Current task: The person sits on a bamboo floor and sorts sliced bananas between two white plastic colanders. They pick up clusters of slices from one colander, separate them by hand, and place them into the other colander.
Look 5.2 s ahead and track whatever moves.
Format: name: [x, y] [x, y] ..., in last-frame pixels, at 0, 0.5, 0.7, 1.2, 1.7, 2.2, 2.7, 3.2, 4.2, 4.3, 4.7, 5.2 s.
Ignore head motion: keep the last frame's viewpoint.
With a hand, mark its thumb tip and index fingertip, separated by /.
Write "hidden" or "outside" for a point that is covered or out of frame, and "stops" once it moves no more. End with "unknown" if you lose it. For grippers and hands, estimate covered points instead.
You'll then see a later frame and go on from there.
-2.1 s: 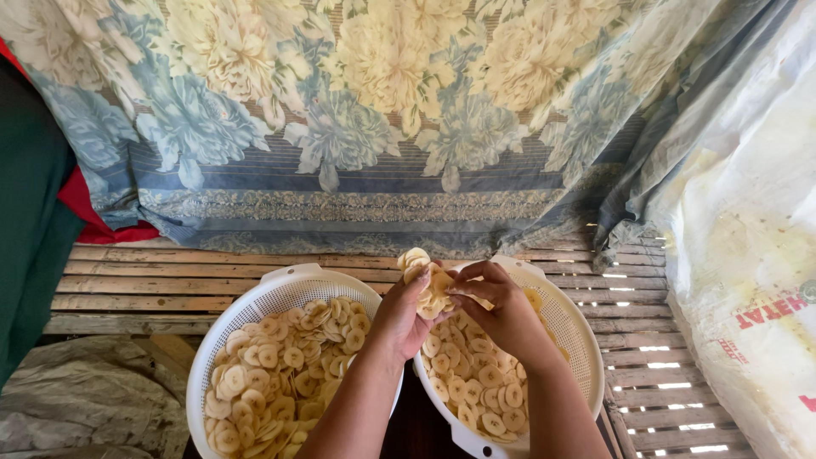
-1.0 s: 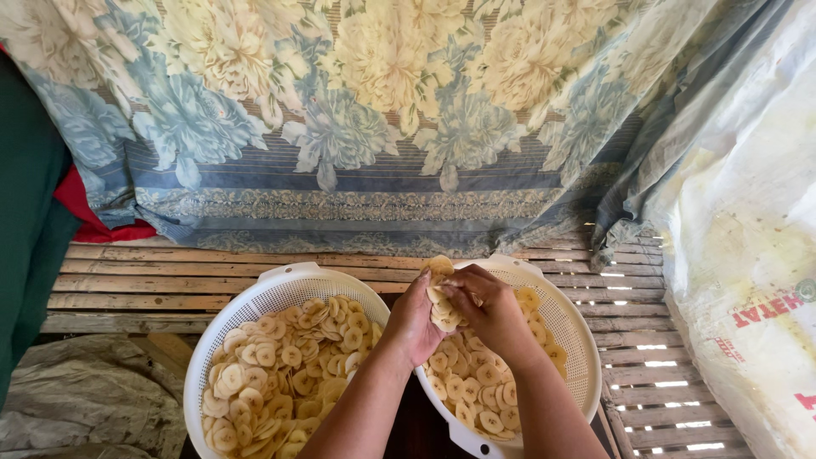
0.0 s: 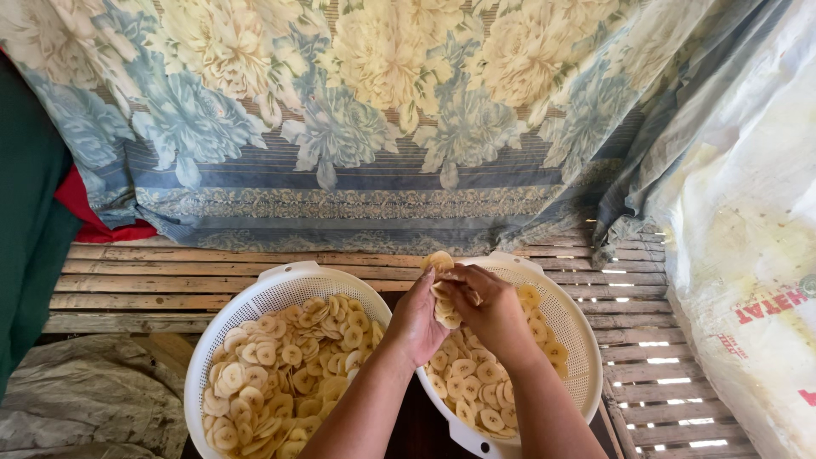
cluster of banana slices: [444, 292] [443, 287] [435, 281] [432, 282] [446, 302] [434, 314] [433, 312] [437, 317] [432, 312] [425, 310] [442, 327] [425, 307]
left hand: [426, 268]/[460, 271] [417, 264]/[453, 264] [415, 264]/[449, 262] [407, 258]/[442, 256] [429, 268]/[458, 273] [420, 283]/[446, 287] [418, 284]/[446, 284] [430, 289]/[450, 288] [423, 286]/[441, 287] [415, 283]/[435, 281] [441, 317]/[459, 301] [403, 280]/[430, 273]
right hand: [448, 291]/[445, 270] [467, 274]/[470, 266] [439, 306]/[438, 284] [485, 271]/[485, 275] [462, 285]/[465, 278] [449, 300]/[446, 283] [457, 292]/[457, 287] [448, 298]/[446, 279] [462, 292]/[464, 289] [474, 279]/[481, 301] [450, 295]/[446, 282] [433, 324]/[430, 298]

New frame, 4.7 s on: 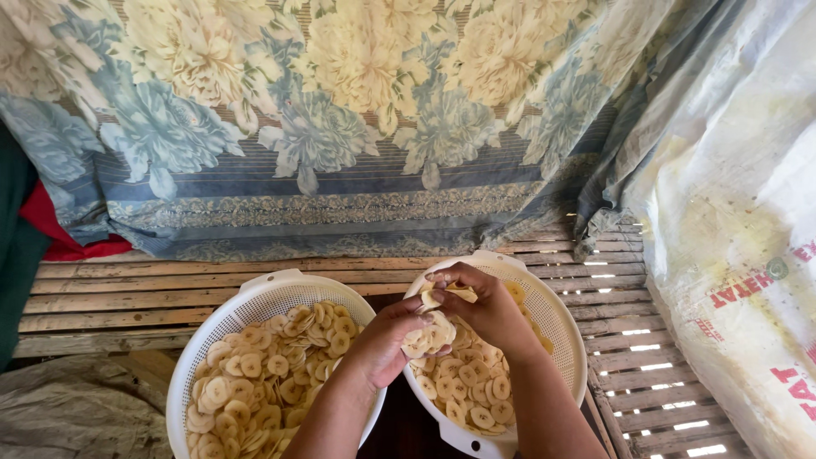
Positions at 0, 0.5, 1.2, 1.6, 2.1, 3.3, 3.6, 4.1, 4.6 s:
cluster of banana slices: [428, 328] [411, 309] [419, 310] [418, 307] [412, 297] [406, 290] [407, 291] [407, 288] [398, 281]
left hand: [427, 318]/[444, 301] [388, 284]/[414, 275] [410, 322]/[419, 268] [412, 318]/[415, 267] [400, 308]/[393, 260] [396, 305]/[386, 254] [394, 289]/[392, 253] [395, 287]/[395, 252] [379, 281]/[380, 246]
right hand: [435, 296]/[430, 283] [419, 326]/[415, 300] [429, 291]/[420, 284] [427, 310]/[422, 286] [446, 297]/[449, 293] [453, 296]/[451, 292] [423, 315]/[418, 287] [427, 291]/[426, 282] [430, 320]/[443, 307]

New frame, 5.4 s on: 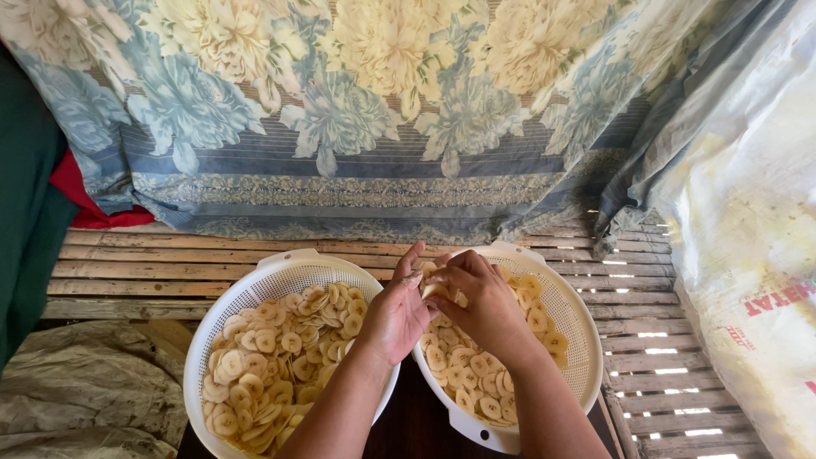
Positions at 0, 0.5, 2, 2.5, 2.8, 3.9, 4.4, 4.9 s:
cluster of banana slices: [430, 280] [415, 268] [428, 280] [436, 289] [437, 291] [438, 291] [438, 291] [425, 277]
left hand: [415, 275]/[422, 241] [409, 281]/[397, 235] [432, 282]/[427, 253] [434, 278]/[440, 272] [431, 276]/[438, 277] [433, 280]/[440, 273] [429, 281]/[442, 269] [416, 281]/[425, 247]
right hand: [434, 302]/[436, 277] [468, 317]/[465, 294] [444, 288]/[445, 264] [466, 273]/[463, 258] [452, 286]/[449, 267] [501, 283]/[503, 280] [472, 287]/[467, 287] [432, 305]/[431, 275]

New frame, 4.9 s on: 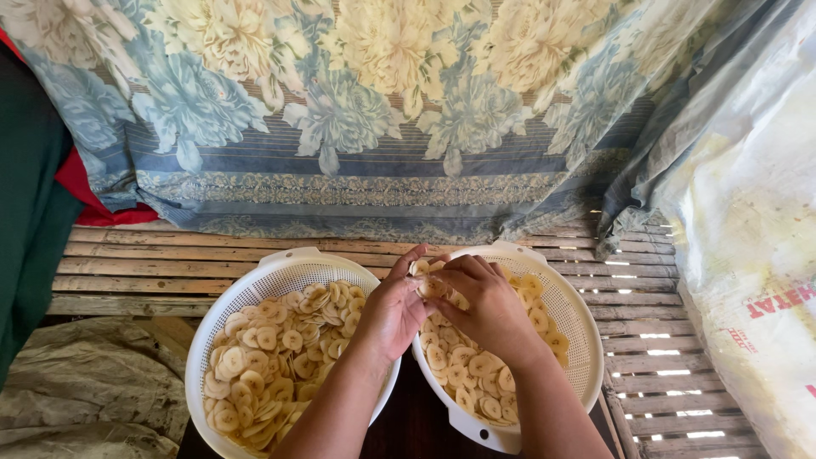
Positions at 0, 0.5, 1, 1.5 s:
left hand: [418, 281]/[427, 247] [423, 288]/[424, 246] [430, 275]/[436, 267] [425, 270]/[434, 257]
right hand: [434, 305]/[432, 275] [444, 291]/[442, 273] [453, 286]/[446, 265] [473, 286]/[474, 289]

